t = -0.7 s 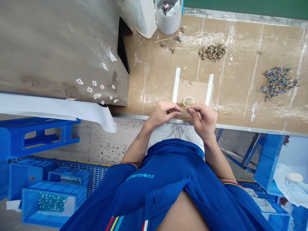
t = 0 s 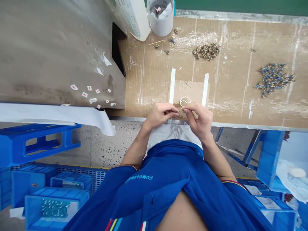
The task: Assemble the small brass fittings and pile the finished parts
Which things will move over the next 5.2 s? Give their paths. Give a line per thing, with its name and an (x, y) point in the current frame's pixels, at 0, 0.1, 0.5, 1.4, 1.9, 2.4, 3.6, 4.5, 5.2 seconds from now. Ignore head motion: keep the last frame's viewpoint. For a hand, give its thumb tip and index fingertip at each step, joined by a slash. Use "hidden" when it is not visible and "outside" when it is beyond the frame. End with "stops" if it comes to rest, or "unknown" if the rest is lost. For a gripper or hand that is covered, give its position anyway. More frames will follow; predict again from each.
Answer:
wooden toothpick: (181, 108) (181, 108) (192, 101) (199, 64) (188, 114) hidden hidden hidden (248, 96)
small brass fitting: hidden hidden hidden hidden (189, 115) (180, 114) (180, 116) (179, 117) hidden
left hand: (178, 113)/(179, 114) (178, 114)/(179, 115) (179, 113)/(179, 114) (177, 115)/(174, 116) (181, 117)/(178, 117) (182, 116)/(176, 119) stops
right hand: (185, 109)/(181, 112) (186, 109)/(181, 112) (194, 102)/(190, 104) (197, 62)/(201, 66) (188, 114)/(190, 113) (180, 116)/(181, 115) (179, 117)/(181, 120) (179, 116)/(183, 121) (247, 97)/(246, 100)

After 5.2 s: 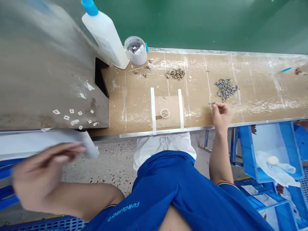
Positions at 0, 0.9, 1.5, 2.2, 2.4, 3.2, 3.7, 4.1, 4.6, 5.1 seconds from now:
wooden toothpick: (211, 103) hidden hidden hidden (228, 102) (167, 113) (166, 114) (169, 116) (164, 121) (162, 122)
tiny insert piece: hidden hidden hidden (149, 125) (155, 125) (160, 125) stops
right hand: (211, 104)/(211, 106) (224, 104)/(225, 102) (225, 105)/(226, 102) (224, 101)/(225, 103) (228, 98)/(227, 103) (167, 113)/(166, 114) (167, 113)/(167, 116) (172, 114)/(171, 116) (167, 119)/(166, 121) (166, 121)/(164, 123)

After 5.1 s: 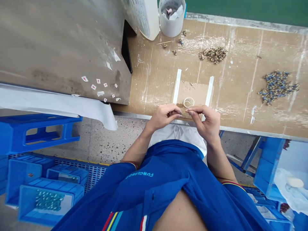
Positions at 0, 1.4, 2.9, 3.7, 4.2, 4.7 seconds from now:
wooden toothpick: (185, 111) (195, 102) (195, 113) hidden hidden hidden
small brass fitting: hidden hidden (197, 112) (184, 115) (183, 117) (183, 117)
right hand: (189, 111)/(187, 113) (199, 98)/(196, 94) (197, 111)/(196, 113) (184, 116)/(185, 117) (184, 118)/(185, 122) (184, 118)/(184, 120)

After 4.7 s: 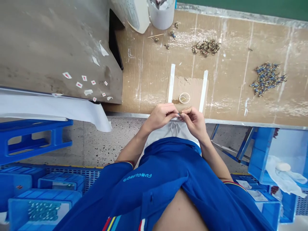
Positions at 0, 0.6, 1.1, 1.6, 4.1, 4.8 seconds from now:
wooden toothpick: hidden hidden hidden (184, 108) (265, 104) (270, 108)
left hand: (179, 114)/(176, 118) (176, 113)/(174, 118) (179, 112)/(178, 114) (178, 111)/(176, 117) outside/(42, 85) (179, 116)/(176, 114)
right hand: (180, 114)/(181, 116) (179, 115)/(182, 119) (182, 111)/(182, 115) (180, 111)/(182, 116) (264, 109)/(268, 105) (272, 111)/(275, 108)

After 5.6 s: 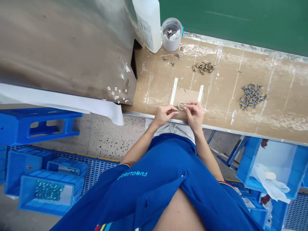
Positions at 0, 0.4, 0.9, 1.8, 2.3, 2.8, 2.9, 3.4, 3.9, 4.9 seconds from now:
wooden toothpick: (183, 106) (185, 105) (187, 108) (180, 111) (181, 110) (188, 106) (189, 103) (206, 75) (203, 79) (188, 113)
small brass fitting: hidden hidden hidden hidden hidden hidden hidden hidden (204, 77) (183, 115)
left hand: (180, 113)/(177, 113) (179, 112)/(176, 113) (179, 113)/(177, 114) (178, 114)/(177, 114) (178, 114)/(177, 115) (179, 114)/(177, 114) (179, 114)/(177, 114) (177, 114)/(177, 113) (175, 116)/(176, 116) (181, 116)/(182, 119)
right hand: (184, 106)/(182, 107) (186, 104)/(183, 106) (191, 106)/(188, 108) (182, 110)/(180, 111) (182, 109)/(180, 111) (190, 105)/(187, 106) (190, 105)/(187, 106) (207, 77)/(205, 77) (202, 80)/(202, 79) (183, 118)/(184, 117)

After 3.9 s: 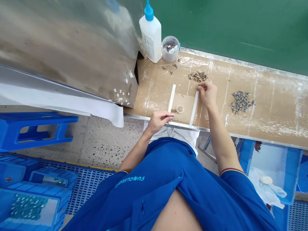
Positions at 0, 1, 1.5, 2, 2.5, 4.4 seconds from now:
wooden toothpick: (198, 86) (186, 114) (189, 117) (193, 113) (195, 112) (224, 111)
small brass fitting: (199, 85) (182, 116) (184, 120) (187, 117) (188, 118) hidden
tiny insert piece: (173, 117) (180, 117) (182, 120) (185, 118) (186, 119) hidden
left hand: (174, 117)/(175, 118) (180, 117)/(181, 120) (183, 119)/(180, 125) (186, 118)/(185, 121) (187, 116)/(181, 121) (99, 84)/(100, 95)
right hand: (198, 87)/(198, 86) (182, 118)/(182, 118) (184, 121)/(185, 124) (188, 119)/(188, 121) (189, 118)/(191, 122) (223, 110)/(224, 115)

